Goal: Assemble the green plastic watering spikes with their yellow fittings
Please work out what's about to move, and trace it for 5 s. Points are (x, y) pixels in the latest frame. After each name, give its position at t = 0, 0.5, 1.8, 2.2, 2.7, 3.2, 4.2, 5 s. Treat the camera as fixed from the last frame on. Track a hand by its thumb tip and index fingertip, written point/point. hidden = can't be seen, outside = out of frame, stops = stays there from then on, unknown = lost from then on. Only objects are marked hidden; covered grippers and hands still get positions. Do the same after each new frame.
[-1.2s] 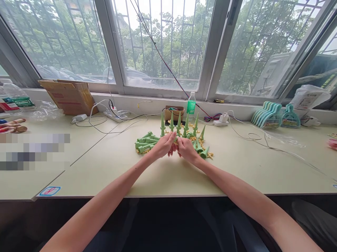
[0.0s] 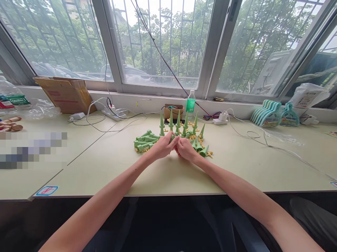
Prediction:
left hand: (180, 138)/(175, 142) (180, 141)/(176, 141) (178, 134)/(179, 137) stops
right hand: (175, 137)/(177, 152) (176, 141)/(178, 154) (176, 134)/(177, 144) (178, 133)/(181, 144) (178, 133)/(181, 144) (178, 134)/(181, 144) (175, 141)/(180, 148) (176, 136)/(179, 147)

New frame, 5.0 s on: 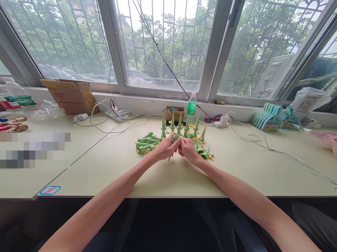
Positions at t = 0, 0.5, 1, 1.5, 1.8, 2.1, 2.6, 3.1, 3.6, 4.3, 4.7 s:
right hand: (178, 137)/(180, 149) (178, 139)/(180, 150) (178, 140)/(180, 151) (178, 146)/(178, 154) stops

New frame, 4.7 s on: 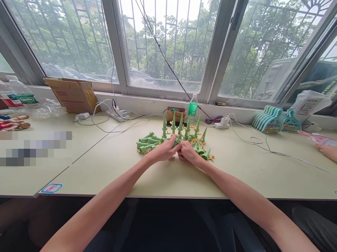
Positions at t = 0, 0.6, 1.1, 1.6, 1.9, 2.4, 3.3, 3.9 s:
left hand: (183, 145)/(180, 144) (182, 141)/(181, 142) (182, 140)/(180, 140) (182, 141)/(179, 141) (182, 142)/(180, 141) (186, 147)/(182, 142) (182, 145)/(184, 135) (182, 144)/(185, 137)
right hand: (178, 149)/(180, 151) (177, 141)/(180, 150) (179, 138)/(180, 150) (178, 137)/(183, 146) (178, 137)/(182, 146) (178, 137)/(179, 148) (180, 136)/(183, 146) (180, 135)/(184, 145)

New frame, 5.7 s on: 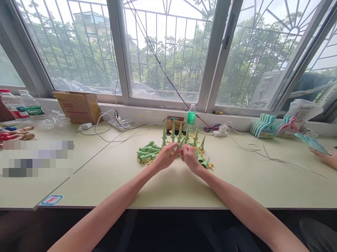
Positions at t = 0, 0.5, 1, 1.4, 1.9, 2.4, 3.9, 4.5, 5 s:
left hand: (181, 149)/(179, 152) (179, 143)/(175, 160) (181, 147)/(178, 157) (182, 150)/(176, 151) (181, 150)/(179, 147) (178, 150)/(181, 145) (177, 147)/(178, 138) (178, 148)/(180, 139) (179, 154)/(180, 140)
right hand: (182, 142)/(184, 153) (182, 143)/(183, 153) (181, 144)/(183, 153) (181, 142)/(185, 153) (182, 141)/(183, 151) (182, 141)/(183, 152) (177, 146)/(176, 155) (176, 146)/(177, 156) (177, 145)/(178, 157)

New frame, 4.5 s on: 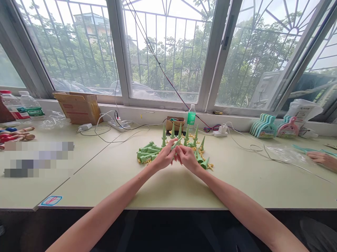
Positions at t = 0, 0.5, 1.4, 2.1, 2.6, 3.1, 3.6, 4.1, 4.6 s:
left hand: (177, 149)/(179, 140) (179, 155)/(180, 141) (178, 153)/(180, 143) (176, 153)/(180, 142) (177, 154)/(181, 143) (177, 155)/(180, 144) (177, 157)/(180, 146) (176, 158)/(181, 147) (176, 160)/(182, 149)

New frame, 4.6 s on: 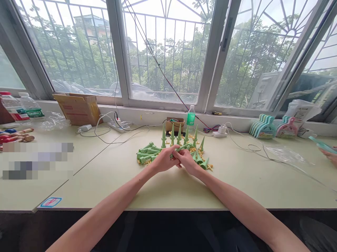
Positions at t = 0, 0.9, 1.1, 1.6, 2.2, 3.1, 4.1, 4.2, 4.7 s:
left hand: (176, 160)/(182, 150) (176, 161)/(183, 149) (176, 160)/(182, 149) (176, 160)/(182, 150) (175, 161)/(181, 153) (174, 162)/(180, 155) (174, 162)/(179, 157) stops

